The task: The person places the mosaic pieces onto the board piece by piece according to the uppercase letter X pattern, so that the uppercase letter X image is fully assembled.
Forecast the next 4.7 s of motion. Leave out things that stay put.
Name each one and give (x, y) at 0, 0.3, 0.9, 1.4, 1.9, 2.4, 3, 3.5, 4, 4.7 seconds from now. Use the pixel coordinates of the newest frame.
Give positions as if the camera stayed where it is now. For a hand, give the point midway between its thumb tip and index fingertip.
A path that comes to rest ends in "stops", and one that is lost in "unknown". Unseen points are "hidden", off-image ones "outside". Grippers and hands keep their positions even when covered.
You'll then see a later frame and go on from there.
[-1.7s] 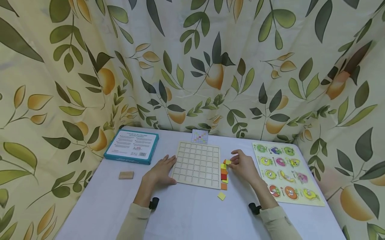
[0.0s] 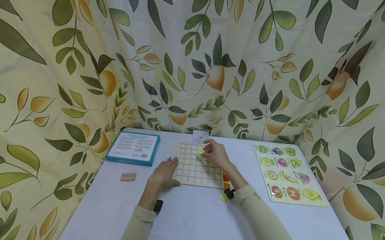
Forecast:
yellow square tile: (201, 152) (198, 151) (191, 150) (188, 151) stops
right hand: (209, 148) (206, 147) (199, 147) (196, 148) (196, 148) (196, 148) (203, 148) (214, 150) (226, 157) (233, 165)

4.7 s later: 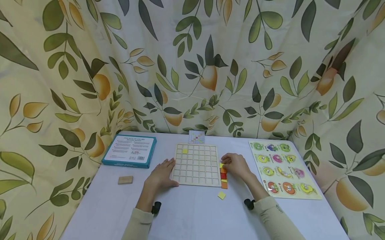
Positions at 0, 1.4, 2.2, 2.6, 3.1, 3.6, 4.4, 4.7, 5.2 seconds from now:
yellow square tile: (221, 165) (222, 168) (222, 163) (217, 158) (211, 155) (205, 153) (195, 156) (192, 156) (191, 156)
right hand: (229, 163) (229, 166) (229, 159) (225, 155) (218, 152) (213, 150) (202, 152) (200, 152) (199, 153)

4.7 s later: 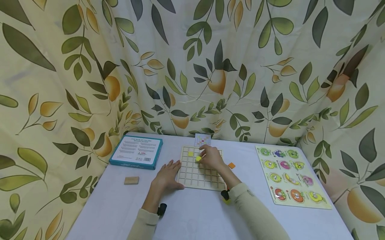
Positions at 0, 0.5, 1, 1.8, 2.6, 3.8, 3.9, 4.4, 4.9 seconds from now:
red square tile: (230, 187) (230, 187) (230, 187) (230, 187) (230, 187) (230, 189) (230, 189) (230, 185) (228, 176)
right hand: (206, 155) (205, 156) (204, 157) (220, 160) (240, 178) (238, 187) (237, 187) (238, 184) (236, 175)

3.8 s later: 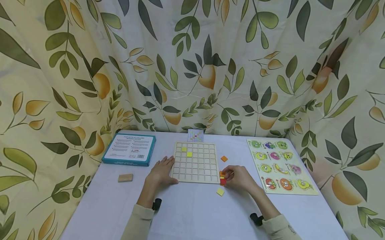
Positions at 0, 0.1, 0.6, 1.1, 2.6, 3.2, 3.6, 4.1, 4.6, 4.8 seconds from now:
red square tile: (223, 181) (223, 181) (222, 178) (220, 169) (199, 159) (195, 160) stops
right hand: (230, 179) (230, 179) (231, 176) (228, 168) (205, 156) (203, 157) (203, 158) (206, 157) (216, 160) (221, 163)

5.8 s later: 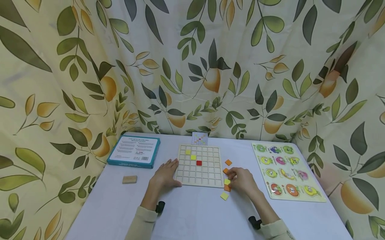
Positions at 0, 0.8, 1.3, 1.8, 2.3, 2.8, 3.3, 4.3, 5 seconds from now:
yellow square tile: (227, 181) (227, 181) (225, 174) (215, 168) (209, 167) (205, 168) stops
right hand: (235, 180) (236, 176) (233, 169) (224, 162) (218, 162) (214, 163) (213, 164) (223, 168) (230, 184)

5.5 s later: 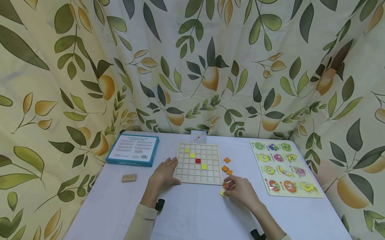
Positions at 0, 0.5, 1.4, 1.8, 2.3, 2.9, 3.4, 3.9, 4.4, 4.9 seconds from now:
yellow square tile: (223, 193) (224, 192) (223, 181) (218, 176) (213, 172) stops
right hand: (230, 187) (231, 188) (231, 175) (227, 170) (220, 168) (218, 168) (218, 169) (228, 165) (235, 168) (237, 170)

